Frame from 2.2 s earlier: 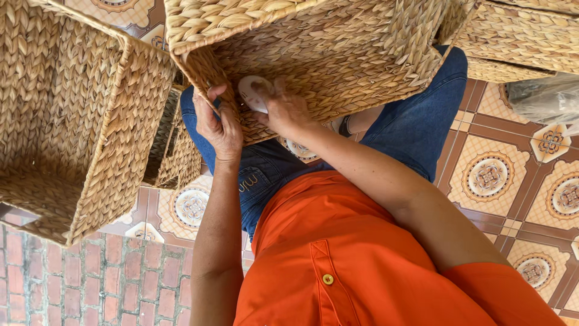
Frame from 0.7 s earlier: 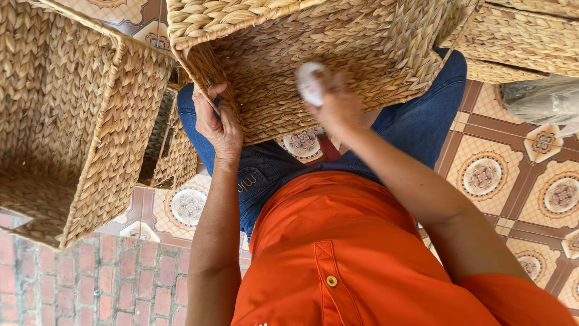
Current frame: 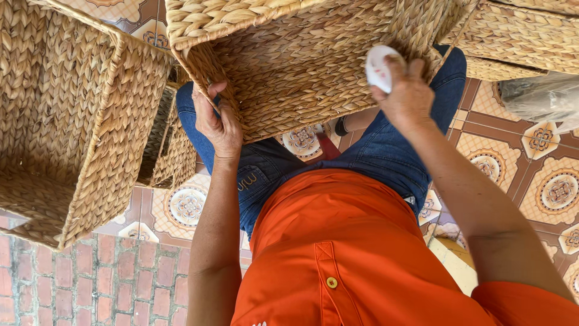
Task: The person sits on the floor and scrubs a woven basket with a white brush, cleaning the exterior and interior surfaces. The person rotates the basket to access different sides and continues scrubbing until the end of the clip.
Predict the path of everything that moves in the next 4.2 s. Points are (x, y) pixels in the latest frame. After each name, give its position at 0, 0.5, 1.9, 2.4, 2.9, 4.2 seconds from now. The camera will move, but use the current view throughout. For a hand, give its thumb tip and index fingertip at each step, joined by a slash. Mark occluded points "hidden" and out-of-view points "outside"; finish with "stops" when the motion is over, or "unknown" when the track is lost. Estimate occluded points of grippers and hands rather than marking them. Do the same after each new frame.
woven rectangular basket: (312, 50) (307, 47) (302, 17) (284, 6) (266, 14) outside
white oval scrub brush: (385, 69) (320, 79) (394, 57) (353, 67) (348, 67) (276, 55)
left hand: (218, 107)/(217, 82) (219, 108)/(215, 81) (188, 52)/(189, 25) unknown
right hand: (370, 90)/(389, 59) (318, 99)/(320, 71) (387, 77)/(400, 45) (346, 89)/(357, 56) (339, 88)/(351, 57) (279, 75)/(279, 41)

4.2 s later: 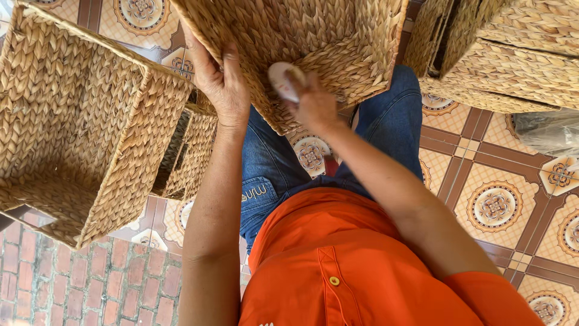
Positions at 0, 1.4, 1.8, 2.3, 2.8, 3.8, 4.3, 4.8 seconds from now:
white oval scrub brush: (288, 82) (349, 68) (290, 107) (286, 74) (339, 58) (324, 93) (285, 86) (293, 73)
left hand: (227, 42)/(186, 19) (233, 53)/(195, 27) (232, 52)/(194, 27) (234, 58)/(198, 31) (239, 59)/(203, 34) (238, 58)/(202, 34) (243, 63)/(205, 42) (240, 65)/(204, 40)
right hand: (290, 101)/(292, 70) (341, 93)/(350, 61) (297, 127)/(297, 94) (291, 96)/(295, 60) (330, 81)/(339, 48) (326, 118)/(329, 83) (292, 107)/(290, 74) (301, 98)/(303, 62)

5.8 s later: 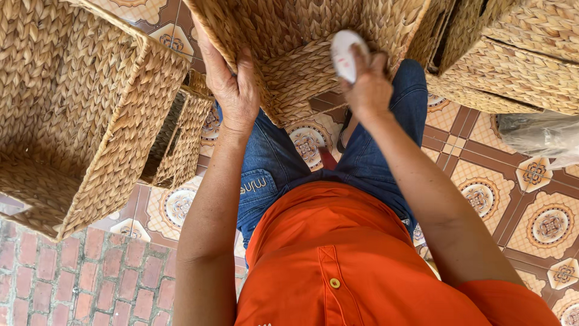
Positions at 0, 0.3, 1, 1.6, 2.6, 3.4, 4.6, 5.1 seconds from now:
woven rectangular basket: (306, 34) (305, 34) (308, 37) (310, 32) (308, 36) (317, 28) (322, 50) (299, 52)
white oval scrub brush: (349, 56) (290, 67) (282, 94) (303, 69) (353, 54) (357, 77) (354, 96) (334, 96)
left hand: (239, 52)/(199, 21) (238, 53)/(200, 21) (237, 48)/(200, 19) (241, 53)/(203, 20) (240, 51)/(204, 19) (266, 86)/(231, 53) (228, 2)/outside (222, 92)/(185, 61)
right hand: (340, 83)/(350, 48) (294, 90)/(299, 56) (289, 117)/(291, 82) (305, 96)/(312, 61) (345, 78)/(357, 44) (349, 99)/(366, 67) (348, 120)/(365, 88) (325, 116)/(337, 87)

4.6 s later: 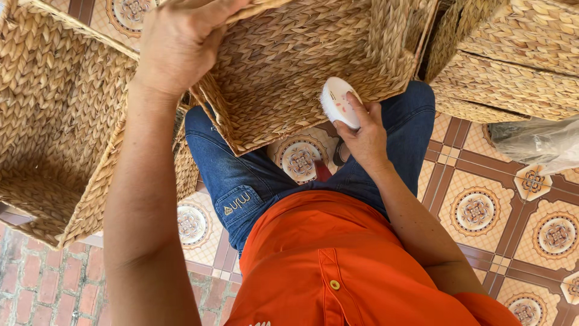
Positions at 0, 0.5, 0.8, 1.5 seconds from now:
woven rectangular basket: (303, 59) (286, 63) (304, 60) (277, 57)
white oval scrub brush: (341, 102) (323, 103) (252, 116) (288, 97)
left hand: (218, 20)/(240, 6) (217, 102)/(183, 74) (221, 122)/(197, 94) (219, 128)/(189, 91)
right hand: (337, 125)/(350, 94) (316, 122)/(325, 94) (262, 135)/(260, 107) (289, 114)/(291, 87)

